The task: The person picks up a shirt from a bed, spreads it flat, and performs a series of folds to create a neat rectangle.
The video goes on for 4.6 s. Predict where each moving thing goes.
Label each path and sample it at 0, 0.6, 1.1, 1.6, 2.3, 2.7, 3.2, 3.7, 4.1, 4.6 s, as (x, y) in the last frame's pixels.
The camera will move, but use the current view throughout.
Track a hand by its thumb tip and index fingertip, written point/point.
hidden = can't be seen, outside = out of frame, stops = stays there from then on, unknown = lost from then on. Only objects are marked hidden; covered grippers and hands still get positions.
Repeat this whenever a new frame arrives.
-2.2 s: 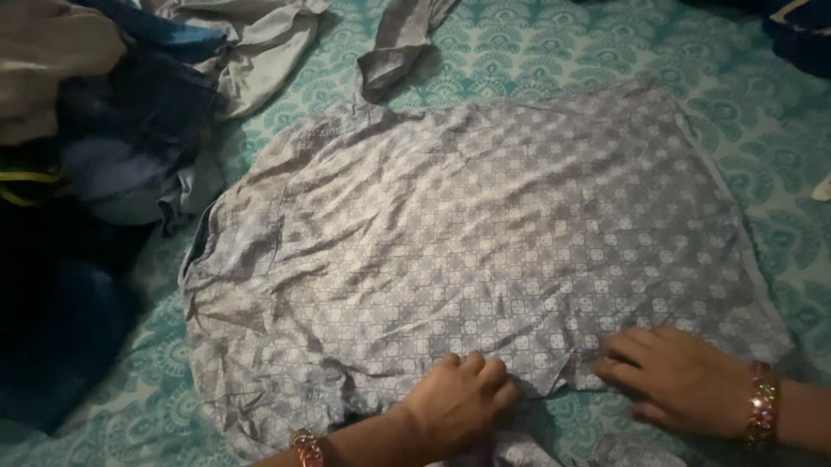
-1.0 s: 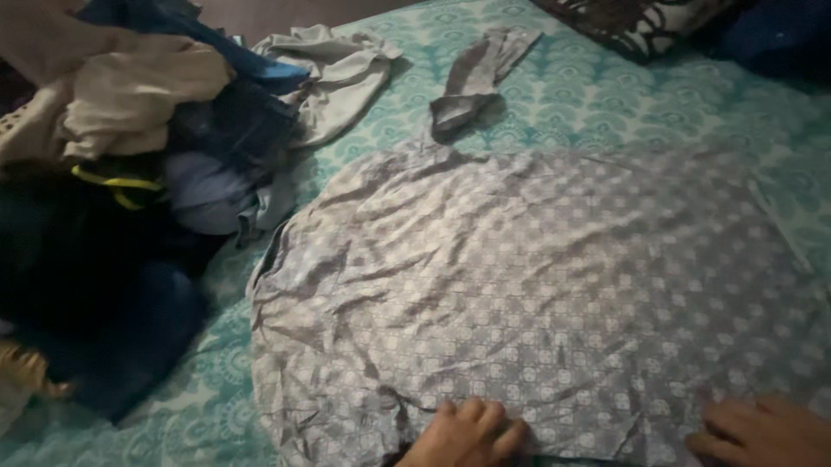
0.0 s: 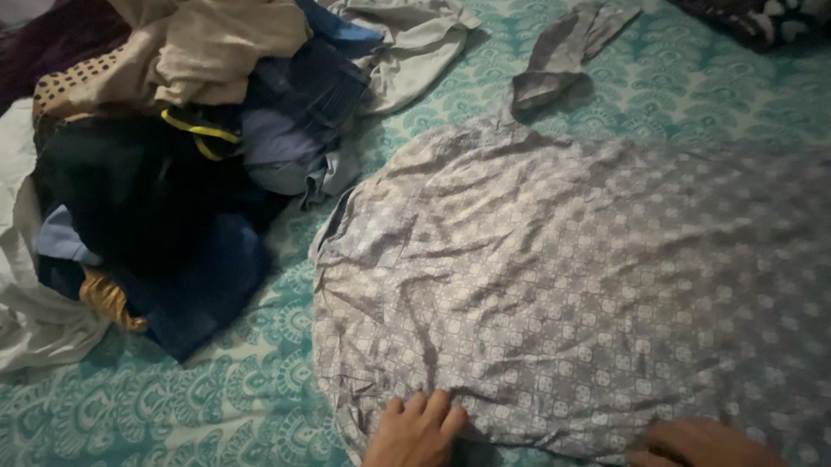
grey patterned long-sleeved shirt: (597, 288) (587, 288) (584, 297) (567, 294) (540, 287) (528, 286) (489, 282) (504, 282) (523, 279) (531, 267)
left hand: (449, 433)/(453, 413) (369, 411)/(369, 379) (364, 465)/(386, 445) (378, 450)/(382, 437) (321, 424)/(339, 407) (332, 417)/(342, 404) (322, 421)/(332, 409) (322, 417)/(331, 406) (386, 366)/(384, 332) (385, 343)/(369, 306)
right hand: (655, 463)/(666, 459) outside/(513, 421) (524, 440)/(523, 427) (484, 453)/(459, 402) (435, 433)/(415, 411) (420, 411)/(416, 403) (400, 407)/(393, 396) (410, 424)/(403, 411) (406, 386)/(397, 343) (397, 350)/(382, 317)

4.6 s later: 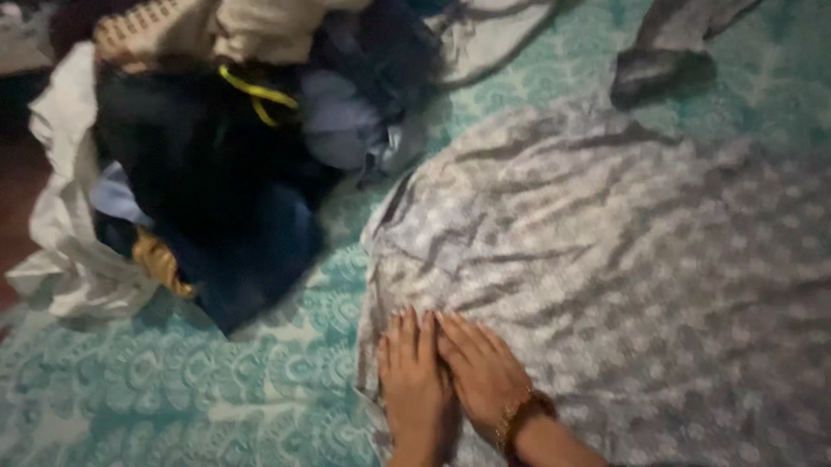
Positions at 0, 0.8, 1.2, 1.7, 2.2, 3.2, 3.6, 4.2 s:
grey patterned long-sleeved shirt: (630, 292) (624, 303) (607, 300) (593, 286) (595, 280) (612, 262) (612, 255) (613, 239)
left hand: (442, 357)/(426, 313) (369, 324)/(345, 294) (465, 360)/(459, 335) (466, 359)/(451, 309) (458, 312)/(451, 276) (445, 265)/(456, 231) (476, 233)/(469, 199) (520, 210)/(530, 184)
right hand: (455, 366)/(439, 326) (573, 241)/(577, 208) (464, 337)/(437, 308) (444, 287)/(427, 253) (514, 207)/(520, 172) (550, 226)/(562, 184) (502, 221)/(504, 182) (544, 237)/(541, 195)

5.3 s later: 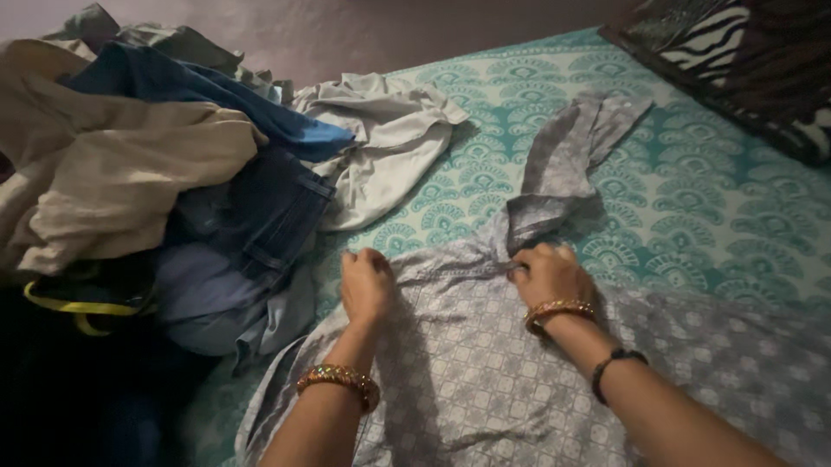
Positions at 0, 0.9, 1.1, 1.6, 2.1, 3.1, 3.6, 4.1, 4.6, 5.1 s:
grey patterned long-sleeved shirt: (545, 383) (557, 404) (564, 403) (593, 441) stops
left hand: (381, 266)/(381, 263) (483, 328)/(471, 292) (488, 330)/(477, 291) (525, 389)/(512, 344) (521, 399)/(504, 353) outside/(474, 453) outside outside outside outside
right hand: (515, 274)/(517, 263) (545, 329)/(551, 287) (635, 335)/(638, 293) (564, 451)/(570, 386) (740, 438)/(769, 379) outside outside outside outside outside

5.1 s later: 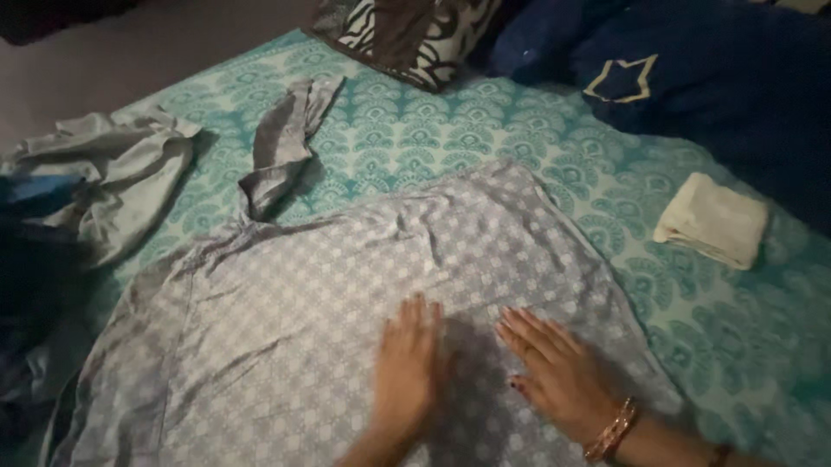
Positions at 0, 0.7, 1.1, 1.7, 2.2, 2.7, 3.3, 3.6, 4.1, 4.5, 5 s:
grey patterned long-sleeved shirt: (357, 344) (357, 344) (357, 344) (357, 344) (357, 344) (384, 283) (390, 320) (390, 327) (392, 331) (381, 333) (373, 331)
left hand: (455, 350)/(434, 303) (464, 312)/(443, 273) (485, 307)/(469, 266) (388, 256)/(366, 229) (384, 227)/(377, 199) (360, 222)/(365, 199) (376, 284)/(381, 268) (377, 311)/(383, 292) (357, 286)/(350, 281) (311, 295)/(310, 283) (298, 312)/(303, 294)
right hand: (510, 386)/(494, 334) (561, 285)/(568, 241) (492, 307)/(486, 264) (531, 228)/(535, 191) (467, 206)/(463, 179) (485, 168)/(477, 169) (528, 219)/(524, 219) (538, 231)/(519, 225) (490, 266)/(478, 257) (350, 301)/(335, 274) (331, 306)/(325, 289)

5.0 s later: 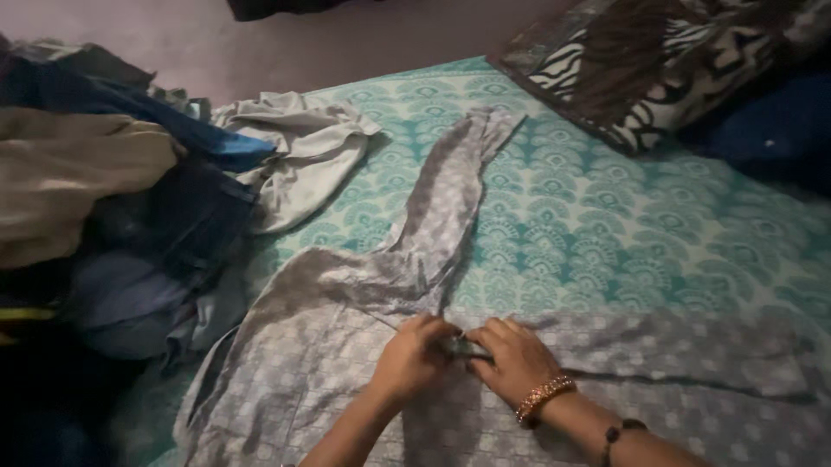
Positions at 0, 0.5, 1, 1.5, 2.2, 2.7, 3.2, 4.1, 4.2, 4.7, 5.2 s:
grey patterned long-sleeved shirt: (500, 402) (484, 389) (467, 382) (470, 374) (474, 362) (455, 363) (466, 365) (467, 386) (467, 388) (463, 387) (457, 393)
left hand: (445, 360)/(455, 341) (359, 318)/(350, 294) (326, 267)/(341, 272) (321, 289)/(324, 292) (306, 290)/(280, 254) (280, 283)/(278, 287) (315, 288)/(279, 264) (291, 315)/(268, 281) (297, 325)/(261, 285) (295, 314)/(293, 279) (292, 310)/(280, 275)
right hand: (476, 364)/(473, 341) (423, 324)/(434, 310) (410, 339)/(412, 323) (406, 332)/(410, 324) (427, 313)/(428, 299) (453, 241)/(436, 242) (491, 313)/(513, 302) (413, 374)/(399, 358) (405, 374)/(402, 351) (403, 303)/(416, 299) (405, 371)/(404, 351)

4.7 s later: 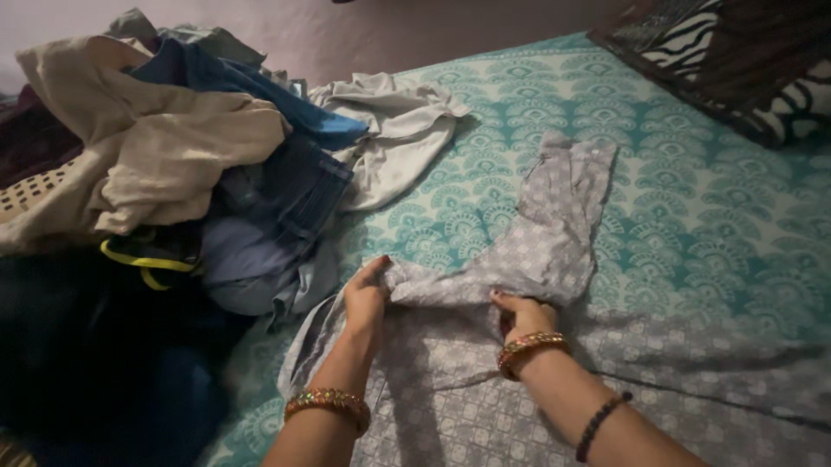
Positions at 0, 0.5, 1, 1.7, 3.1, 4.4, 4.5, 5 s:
grey patterned long-sleeved shirt: (571, 389) (567, 394) (563, 384) (559, 389) outside outside outside outside
left hand: (388, 291)/(388, 258) (387, 288)/(377, 253) (372, 295)/(377, 268) (359, 301)/(364, 275) outside outside outside outside/(312, 458)
right hand: (495, 294)/(508, 291) (492, 363)/(491, 343) (488, 370)/(490, 352) (493, 366)/(491, 361) outside outside outside outside

